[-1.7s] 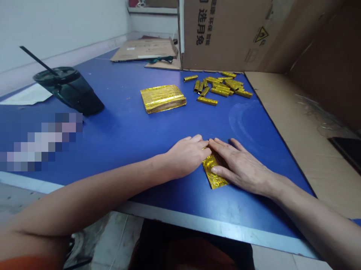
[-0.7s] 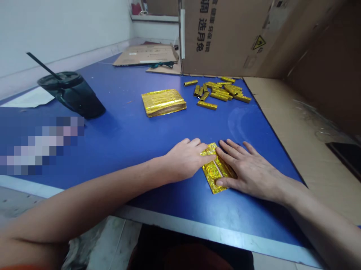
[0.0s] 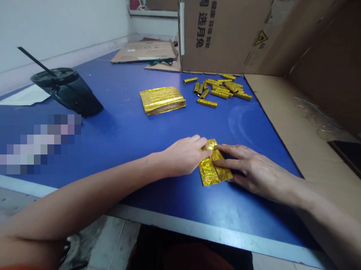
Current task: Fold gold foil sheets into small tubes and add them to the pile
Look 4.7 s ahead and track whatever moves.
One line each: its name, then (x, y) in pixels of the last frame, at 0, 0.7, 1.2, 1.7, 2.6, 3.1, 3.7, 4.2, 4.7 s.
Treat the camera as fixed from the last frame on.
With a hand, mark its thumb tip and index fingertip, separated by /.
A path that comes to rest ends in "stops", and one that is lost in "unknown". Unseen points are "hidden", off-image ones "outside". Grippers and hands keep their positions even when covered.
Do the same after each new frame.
gold foil sheet: (214, 163) (212, 163) (212, 162) (212, 159) (212, 156) stops
left hand: (203, 158)/(207, 155) (213, 172)/(210, 159) (214, 168)/(212, 157) (210, 168)/(209, 163) (212, 170)/(204, 166) (210, 168)/(212, 160) (209, 168)/(218, 167) stops
right hand: (231, 171)/(212, 163) (225, 173)/(217, 177) (224, 170)/(217, 175) (224, 166)/(221, 172) (224, 161)/(222, 167) (225, 161)/(221, 165) (226, 160)/(222, 164) stops

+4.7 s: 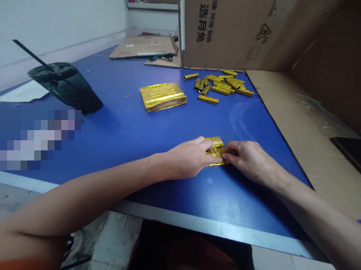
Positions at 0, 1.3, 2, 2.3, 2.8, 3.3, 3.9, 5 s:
left hand: (212, 163)/(221, 163) (210, 164)/(220, 162) (209, 163)/(221, 162) (211, 164)/(222, 161) (212, 166)/(224, 161) (211, 166)/(223, 160) (211, 169)/(225, 161) (209, 167)/(224, 154)
right hand: (227, 154)/(221, 158) (231, 151)/(234, 155) (229, 157)/(230, 161) (229, 154)/(229, 160) (229, 154)/(229, 159) (230, 153)/(230, 157) (231, 153)/(231, 158) (227, 156)/(221, 158)

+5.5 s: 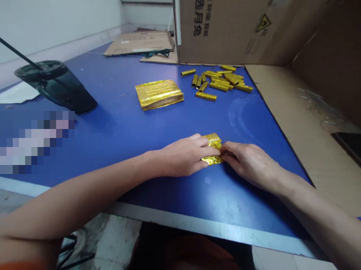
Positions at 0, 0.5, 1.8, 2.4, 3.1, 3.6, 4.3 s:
gold foil sheet: (210, 149) (211, 149) (212, 152) (213, 153) (212, 154) (214, 159) (214, 158)
left hand: (208, 164)/(218, 157) (208, 168)/(215, 162) (213, 189)/(221, 170) (210, 193)/(218, 174) (214, 197)/(219, 177) (219, 208)/(225, 179) (224, 217)/(232, 178)
right hand: (225, 155)/(220, 157) (225, 155)/(221, 156) (228, 149)/(232, 151) (228, 149)/(232, 150) (228, 147)/(231, 149) (226, 145)/(230, 148) (223, 146)/(229, 149)

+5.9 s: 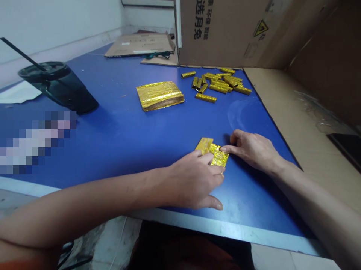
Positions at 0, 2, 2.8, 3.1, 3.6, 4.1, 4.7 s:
gold foil sheet: (212, 155) (215, 148) (210, 154) (208, 155) (205, 153) (207, 155) (214, 159)
left hand: (223, 209)/(219, 180) (204, 183)/(201, 165) (205, 156)/(210, 154) (205, 157)/(206, 156) (207, 171)/(211, 167) (206, 175)/(209, 172) (216, 192)/(219, 180)
right hand: (220, 145)/(233, 145) (238, 154)/(240, 161) (221, 173)/(213, 159) (221, 175)/(216, 171) (225, 165)/(211, 160) (221, 163)/(213, 145) (214, 165)/(201, 148)

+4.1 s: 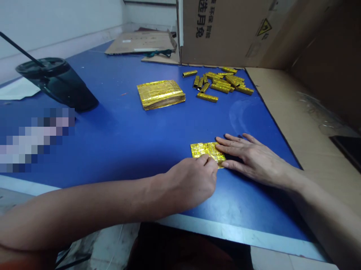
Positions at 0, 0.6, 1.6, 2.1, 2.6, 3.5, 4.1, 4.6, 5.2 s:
gold foil sheet: (208, 155) (215, 160) (217, 160) (217, 162) (219, 163) (218, 161) (219, 162) (219, 162) (211, 148)
left hand: (207, 176)/(210, 172) (218, 193)/(220, 181) (205, 159)/(198, 144) (209, 192)/(209, 163) (214, 176)/(217, 169) (216, 192)/(220, 176) (218, 193)/(220, 179) (218, 199)/(219, 182) (212, 171)/(213, 160)
right hand: (223, 164)/(214, 145) (216, 166)/(203, 148) (218, 163)/(207, 146) (217, 163)/(207, 147) (219, 169)/(210, 142) (223, 152)/(221, 135) (223, 154)/(209, 148) (231, 154)/(230, 158) (225, 157)/(218, 155)

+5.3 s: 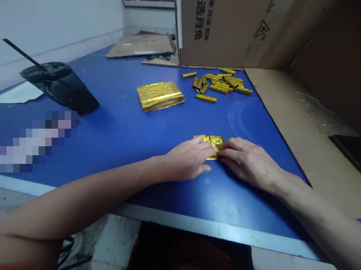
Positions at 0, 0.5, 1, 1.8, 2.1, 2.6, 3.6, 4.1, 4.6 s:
left hand: (209, 168)/(213, 158) (204, 158)/(203, 157) (205, 158)/(206, 154) (206, 154)/(203, 156) (205, 155)/(204, 156) (203, 149)/(203, 151) (201, 148)/(200, 151) (203, 150)/(201, 148) (199, 150)/(200, 148)
right hand: (223, 157)/(217, 158) (222, 158)/(218, 162) (221, 152)/(218, 154) (218, 156)/(214, 157) (219, 155)/(213, 157) (220, 149)/(216, 151) (220, 152)/(219, 155) (221, 153)/(223, 154) (222, 154)/(225, 155)

